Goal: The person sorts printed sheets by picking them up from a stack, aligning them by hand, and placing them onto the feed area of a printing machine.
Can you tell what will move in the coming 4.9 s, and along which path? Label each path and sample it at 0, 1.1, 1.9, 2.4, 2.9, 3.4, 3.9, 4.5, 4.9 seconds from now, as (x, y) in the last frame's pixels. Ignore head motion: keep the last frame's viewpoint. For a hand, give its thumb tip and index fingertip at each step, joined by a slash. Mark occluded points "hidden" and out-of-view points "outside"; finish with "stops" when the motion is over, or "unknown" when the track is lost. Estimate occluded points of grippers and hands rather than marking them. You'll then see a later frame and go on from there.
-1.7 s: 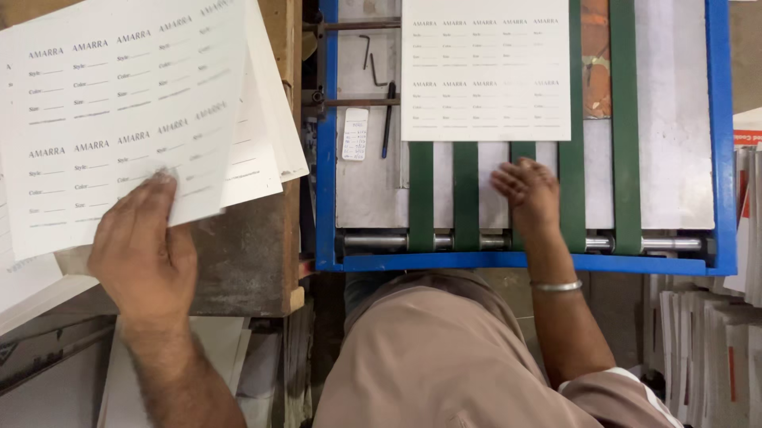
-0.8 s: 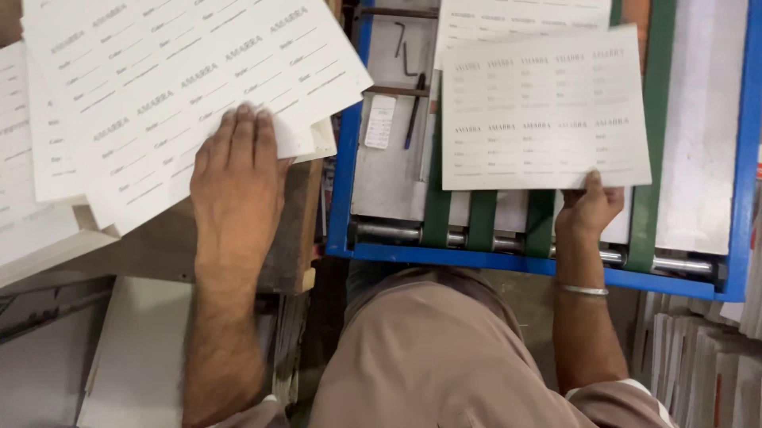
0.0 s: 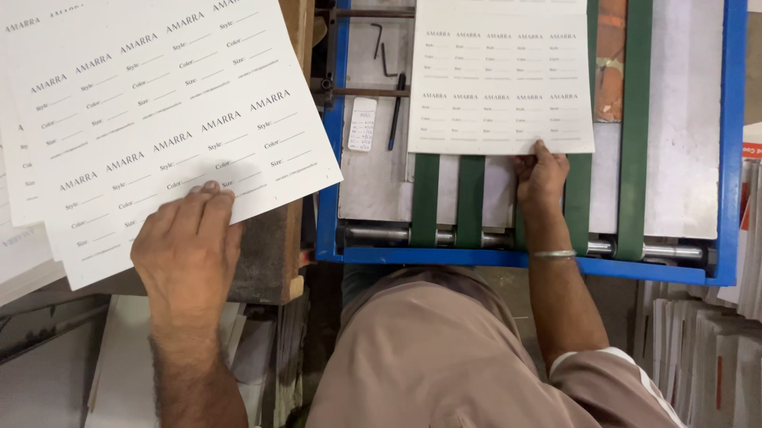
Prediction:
white printed label sheet: (502, 86) (498, 5) hidden hidden hidden hidden hidden hidden hidden
white printed label sheet: (173, 131) (521, 95) (502, 87) (497, 57) (497, 57) hidden hidden hidden hidden
white printed label sheet: hidden (157, 115) (167, 115) (266, 124) (510, 92) (498, 129) (500, 84) (513, 49) (513, 49)
white printed label sheet: hidden hidden hidden (85, 163) (166, 115) (171, 131) (180, 135) (318, 117) (510, 95)
white printed label sheet: hidden hidden hidden hidden hidden hidden hidden (104, 143) (156, 115)
left hand: (236, 221)/(226, 199) (258, 187)/(254, 155) (273, 199)/(246, 164) (349, 214)/(336, 173) (273, 183)/(266, 146) (283, 202)/(265, 165) (278, 204)/(265, 172) (410, 218)/(403, 172) (272, 177)/(266, 144)
right hand: (541, 139)/(537, 136) (571, 152)/(572, 146) (541, 155)/(532, 152) (448, 213)/(436, 179) (568, 152)/(572, 149) (548, 188)/(547, 182) (540, 150)/(528, 150) (440, 192)/(430, 162) (573, 155)/(576, 154)

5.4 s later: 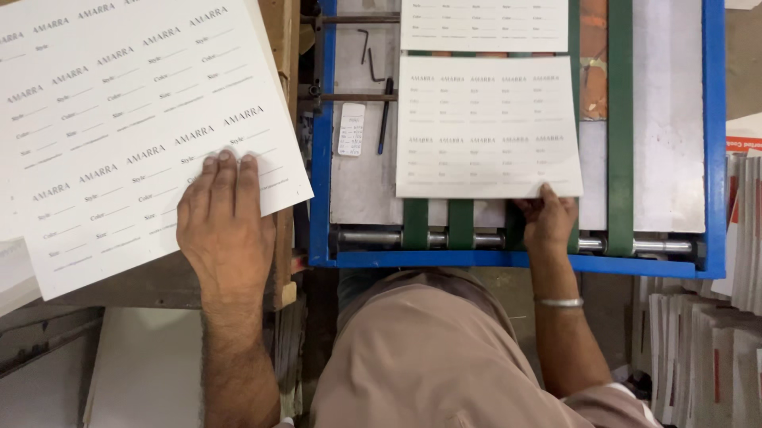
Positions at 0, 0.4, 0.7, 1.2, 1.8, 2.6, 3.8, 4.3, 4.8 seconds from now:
white printed label sheet: (488, 126) (484, 78) (484, 78) (484, 78) hidden hidden hidden hidden hidden
white printed label sheet: (149, 145) (152, 138) (224, 130) (472, 91) (490, 141) (488, 78) hidden hidden hidden
white printed label sheet: hidden hidden (16, 141) (109, 110) (146, 114) (131, 123) (494, 134) (491, 99) (494, 68)
white printed label sheet: hidden hidden hidden hidden hidden hidden (152, 123) (149, 134) (129, 120)
left hand: (254, 184)/(246, 156) (259, 198)/(244, 151) (325, 203)/(315, 144) (265, 172)/(223, 125) (258, 180)/(254, 164) (212, 207)/(214, 165) (249, 207)/(247, 180) (247, 206)/(245, 184) (233, 181)/(224, 140)
right hand: (546, 183)/(544, 175) (532, 165)/(524, 160) (464, 180)/(450, 162) (558, 150)/(558, 139) (551, 200)/(548, 192) (476, 192)/(465, 177) (547, 193)/(545, 185) (538, 156)/(532, 153) (478, 175)/(466, 163)

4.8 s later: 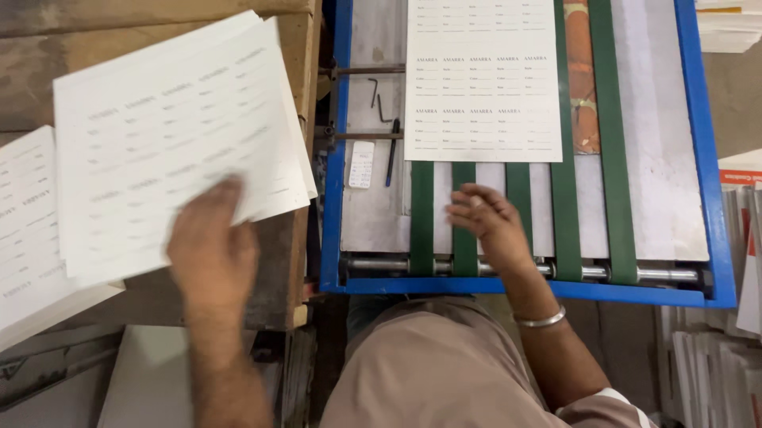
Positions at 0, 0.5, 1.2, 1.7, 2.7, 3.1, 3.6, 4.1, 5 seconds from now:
white printed label sheet: (164, 155) (429, 131) (489, 143) (475, 46) (475, 46) (475, 46) hidden hidden hidden
white printed label sheet: hidden (167, 150) (181, 150) (166, 148) (490, 175) (485, 152) (476, 108) stops
white printed label sheet: hidden hidden hidden hidden (179, 154) (180, 158) (178, 156) (306, 155) (483, 159)
white printed label sheet: hidden hidden hidden hidden hidden hidden hidden (134, 204) (204, 171)
left hand: (249, 207)/(243, 170) (330, 223)/(299, 182) (263, 213)/(266, 194) (237, 214)/(232, 183) (269, 214)/(267, 192) (267, 224)/(268, 198) (272, 241)/(261, 200) (414, 247)/(404, 207) (282, 239)/(264, 214)
right hand: (473, 198)/(463, 188) (514, 180)/(512, 182) (545, 194)/(542, 189) (518, 195)/(511, 190) (552, 230)/(550, 223) (539, 204)/(536, 199) (529, 190)/(523, 188) (422, 212)/(404, 200) (552, 206)/(554, 203)

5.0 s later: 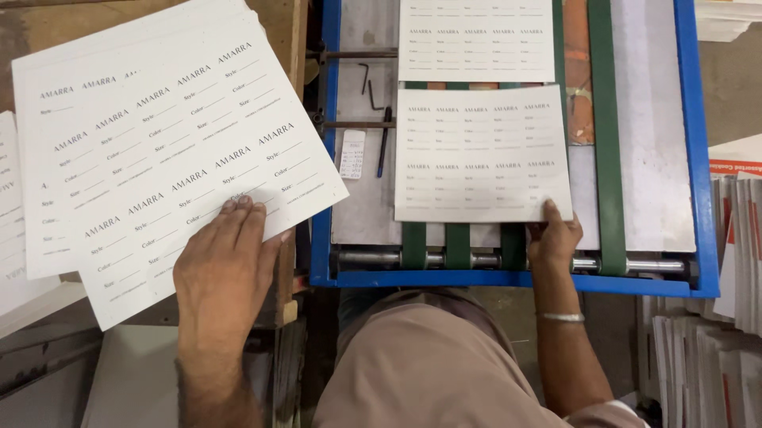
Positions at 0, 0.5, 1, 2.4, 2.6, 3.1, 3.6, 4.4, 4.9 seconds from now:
white printed label sheet: (481, 153) (477, 117) (483, 88) hidden hidden hidden hidden hidden hidden
white printed label sheet: (193, 164) (184, 170) (312, 164) (480, 120) (487, 99) (487, 99) (487, 99) hidden hidden
white printed label sheet: hidden hidden (98, 165) (181, 169) (176, 165) (331, 159) (482, 165) (480, 103) (480, 103)
white printed label sheet: hidden hidden hidden hidden hidden (133, 185) (175, 160) (187, 170) (308, 161)
left hand: (276, 236)/(257, 210) (260, 228)/(255, 215) (375, 235)/(377, 203) (273, 233)/(266, 207) (251, 237)/(249, 201) (379, 245)/(356, 198) (273, 212)/(273, 188) (267, 234)/(262, 199) (410, 253)/(399, 199)
right hand: (548, 203)/(551, 199) (544, 176)/(557, 175) (432, 232)/(409, 211) (527, 181)/(518, 180) (512, 188)/(503, 183) (463, 202)/(455, 184) (550, 213)/(554, 207) (530, 186)/(524, 184) (416, 222)/(408, 194)

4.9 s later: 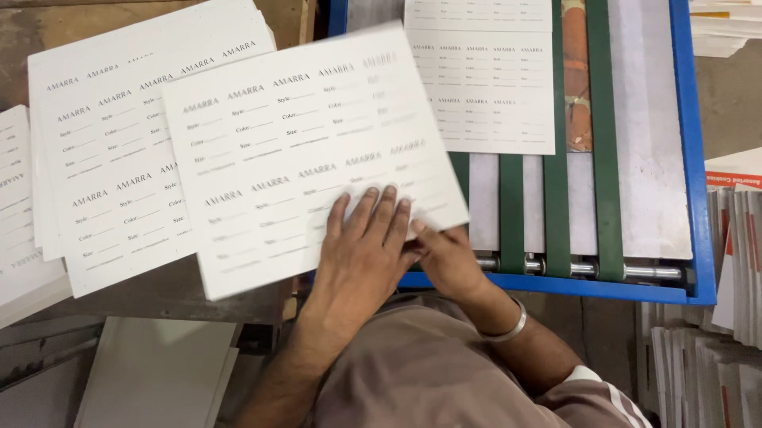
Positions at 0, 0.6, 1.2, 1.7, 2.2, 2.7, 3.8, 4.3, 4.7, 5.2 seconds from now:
white printed label sheet: (312, 159) (489, 167) (480, 135) (476, 35) (476, 35) (476, 35) hidden hidden hidden hidden
white printed label sheet: (119, 184) (174, 155) (185, 164) (278, 151) (463, 130) (481, 173) (475, 48) (475, 48) (475, 48) hidden
white printed label sheet: hidden hidden hidden (95, 185) (174, 154) (180, 160) (331, 148) (498, 150) (481, 166) (478, 132)
white printed label sheet: hidden hidden hidden hidden hidden hidden (128, 188) (171, 160) (184, 160) (184, 170)
left hand: (411, 253)/(401, 200) (262, 203)/(263, 183) (278, 216)/(275, 198) (354, 227)/(352, 190) (278, 211)/(265, 177) (270, 209)/(269, 196) (416, 251)/(407, 205) (269, 204)/(267, 179) (277, 209)/(273, 190) (274, 228)/(263, 201)
right hand: (417, 223)/(409, 195) (546, 217)/(550, 210) (524, 188)/(518, 184) (437, 223)/(425, 197) (541, 180)/(544, 170) (537, 229)/(537, 222) (428, 219)/(417, 204) (552, 203)/(556, 190) (529, 221)/(527, 217) (517, 192)/(508, 189)

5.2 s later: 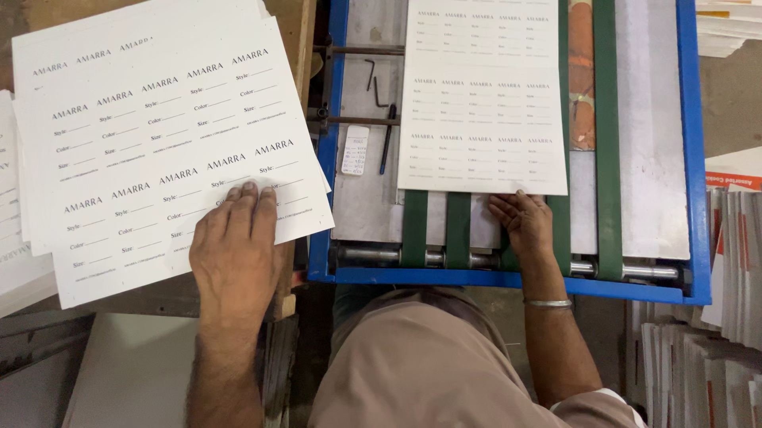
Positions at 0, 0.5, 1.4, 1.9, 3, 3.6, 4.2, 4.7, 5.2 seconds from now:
white printed label sheet: (483, 130) (490, 98) (490, 98) hidden hidden hidden hidden hidden hidden
white printed label sheet: (185, 164) (301, 153) (486, 171) (486, 130) (485, 47) hidden hidden hidden hidden
white printed label sheet: hidden (108, 189) (176, 150) (178, 159) (507, 144) (484, 149) (484, 110) stops
white printed label sheet: hidden hidden hidden hidden (149, 121) (169, 145) (171, 144) (391, 146) (487, 172)
white printed label sheet: hidden hidden hidden hidden hidden hidden (301, 169) (301, 169) (169, 134)
left hand: (276, 224)/(265, 197) (394, 236)/(386, 185) (283, 200)/(264, 169) (275, 205)/(265, 178) (258, 180)/(244, 151) (271, 207)/(265, 183) (240, 211)/(240, 171) (344, 225)/(318, 182) (267, 189)/(269, 171)
right hand: (522, 192)/(512, 188) (431, 231)/(412, 204) (545, 230)/(548, 222) (534, 184)/(528, 182) (564, 201)/(565, 192) (540, 202)/(538, 192) (487, 198)/(479, 189) (496, 184)/(492, 176) (543, 224)/(546, 216)

